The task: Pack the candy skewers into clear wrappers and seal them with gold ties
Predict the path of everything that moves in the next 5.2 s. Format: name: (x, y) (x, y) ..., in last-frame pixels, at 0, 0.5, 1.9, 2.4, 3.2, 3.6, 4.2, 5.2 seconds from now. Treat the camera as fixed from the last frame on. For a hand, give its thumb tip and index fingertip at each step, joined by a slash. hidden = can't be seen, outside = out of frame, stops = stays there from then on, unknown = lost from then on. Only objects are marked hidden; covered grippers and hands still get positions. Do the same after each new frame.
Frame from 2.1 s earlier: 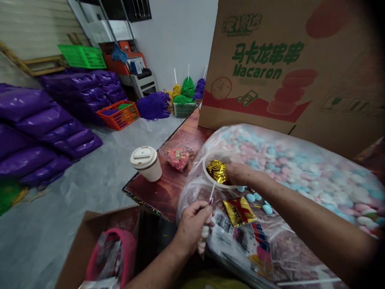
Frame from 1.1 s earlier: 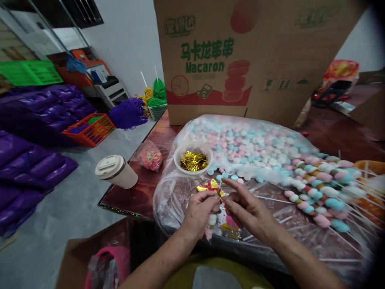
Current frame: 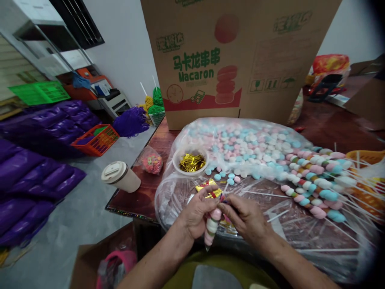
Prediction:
wrapped pastel candy skewer: (212, 223) (212, 228) (239, 192) (239, 191) hidden hidden hidden hidden
clear printed wrapper: hidden hidden hidden hidden (224, 215) (224, 215) (229, 212) (252, 202)
gold twist tie: (220, 202) (225, 206) (233, 208) hidden hidden hidden hidden hidden
left hand: (220, 203)/(217, 191) (228, 203)/(222, 210) (199, 181)/(237, 205) (238, 200)/(246, 210) (228, 219)/(225, 221) (224, 209)/(222, 210) (231, 207)/(231, 208) (245, 203)/(243, 208)
right hand: (222, 206)/(224, 215) (226, 209)/(227, 218) (235, 214)/(238, 225) (236, 214)/(234, 220) unknown

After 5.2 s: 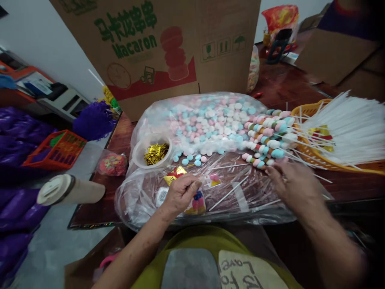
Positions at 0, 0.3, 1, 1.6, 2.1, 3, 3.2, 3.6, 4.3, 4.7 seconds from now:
pastel candy skewer with pink ends: (257, 162) (262, 164) (216, 196) (211, 200) (214, 199) (208, 207) (212, 207) (202, 203) (201, 201) (199, 202)
clear printed wrapper: (208, 181) (191, 184) (196, 198) (189, 207) (195, 204) (206, 208) (211, 208) (199, 204) (202, 202) (199, 203)
left hand: (200, 184)/(201, 190) (180, 187)/(185, 188) (205, 213)/(202, 196) (220, 225)/(225, 183) (202, 231)/(197, 217) (212, 229)/(210, 215) (223, 232)/(221, 208) (203, 225)/(200, 213) (203, 205)/(205, 208) (201, 198)/(202, 201)
right hand: (263, 172)/(264, 179) (275, 184)/(270, 181) (248, 199)/(237, 197) (236, 198)/(230, 200) (247, 199)/(233, 199) (234, 206)/(228, 210) (224, 205)/(221, 207) (248, 198)/(245, 202) (229, 196)/(230, 201) (212, 193)/(210, 192)

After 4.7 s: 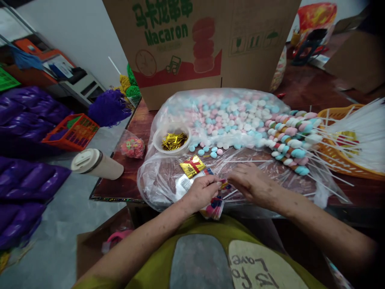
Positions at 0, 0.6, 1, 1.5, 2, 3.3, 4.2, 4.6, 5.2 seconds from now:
pastel candy skewer with pink ends: (218, 189) (198, 196) (185, 208) hidden hidden (158, 191) (171, 178) (180, 196) (181, 208)
clear printed wrapper: (220, 188) (200, 193) (185, 208) (185, 178) (155, 176) (158, 190) (171, 178) (180, 196) (181, 208)
gold twist tie: hidden hidden hidden hidden hidden hidden (174, 162) (185, 172) (188, 181)
left hand: (223, 183)/(222, 187) (217, 190)/(214, 199) (201, 197)/(197, 200) (183, 191)/(190, 191) (158, 174)/(162, 180) (156, 170)/(163, 174) (176, 159)/(177, 163) (185, 175)/(185, 185) (187, 180)/(186, 178)
right hand: (235, 180)/(232, 180) (211, 183)/(211, 189) (207, 191)/(192, 185) (182, 183)/(194, 192) (176, 143)/(176, 143) unknown

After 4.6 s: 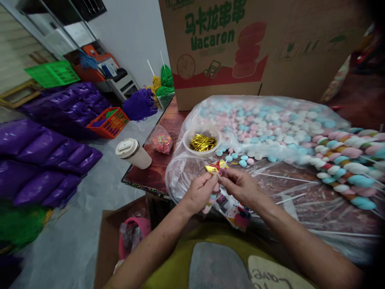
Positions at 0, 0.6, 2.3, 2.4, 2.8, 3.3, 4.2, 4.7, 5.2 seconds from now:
pastel candy skewer with pink ends: (211, 197) (214, 210) hidden hidden hidden hidden hidden hidden hidden
clear printed wrapper: (211, 197) (214, 210) hidden hidden hidden hidden hidden hidden hidden
pastel candy skewer with blue end: hidden hidden hidden hidden hidden hidden (295, 202) (266, 210) (264, 209)
clear printed wrapper: hidden hidden (237, 203) (240, 197) (251, 183) (279, 189) (263, 189) (261, 209) (264, 209)
gold twist tie: (218, 175) (223, 184) hidden hidden hidden hidden hidden hidden hidden
left hand: (219, 177)/(217, 187) (224, 183)/(219, 181) (237, 195)/(232, 192) (239, 188)/(235, 189) (251, 186)/(248, 181) (268, 188)/(261, 193) (248, 180)/(247, 186) (275, 235)/(269, 212) (279, 240)/(282, 198)
right hand: (217, 178)/(224, 187) (226, 186)/(231, 198) unknown

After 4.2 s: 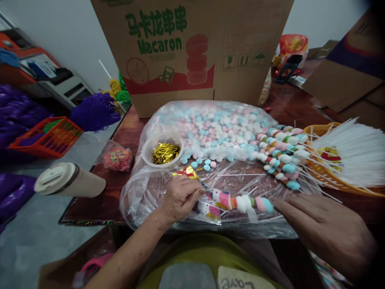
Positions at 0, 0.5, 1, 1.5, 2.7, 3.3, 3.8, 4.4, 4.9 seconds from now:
pastel candy skewer with blue end: (245, 204) (225, 217) (223, 217) (217, 212) (197, 238) (168, 227) (146, 218) (166, 217) (181, 235)
clear printed wrapper: (219, 198) (221, 217) (223, 217) (217, 212) (198, 234) (191, 217) (147, 215) (166, 218) (181, 235)
gold twist tie: hidden hidden hidden hidden hidden hidden hidden (169, 189) (188, 204)
left hand: (204, 192)/(206, 197) (233, 244)/(229, 217) (236, 251)/(238, 200) (231, 226)/(231, 211) (215, 223)/(212, 231) (189, 225)/(188, 224) (151, 196)/(156, 200) (172, 190)/(175, 193) (189, 203)/(189, 216)
right hand: (291, 212)/(267, 205) (266, 212)/(253, 218) (240, 217)/(238, 221) (231, 220)/(210, 206) (208, 213)/(208, 218) (199, 218)/(198, 225) (161, 151)/(164, 151) (177, 189)/(168, 187) (190, 203)/(183, 183)

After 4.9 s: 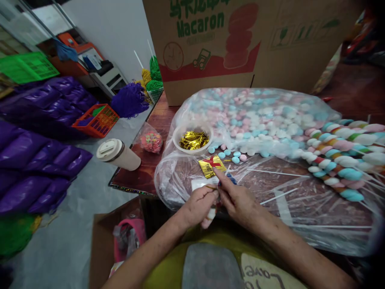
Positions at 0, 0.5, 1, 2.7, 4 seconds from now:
pastel candy skewer with blue end: (209, 216) (212, 222) (202, 172) hidden hidden
clear printed wrapper: (209, 216) (212, 222) (202, 172) hidden hidden
clear printed wrapper: hidden hidden hidden (238, 186) (260, 177)
gold twist tie: (218, 189) (221, 201) hidden hidden hidden
left hand: (219, 189)/(218, 201) (218, 205)/(224, 196) (179, 151)/(212, 158) (233, 177)/(230, 184) (252, 179)/(243, 189)
right hand: (220, 190)/(213, 169) (222, 205)/(221, 215) (229, 184)/(226, 190) (328, 211)/(315, 206) (270, 178)/(277, 185)

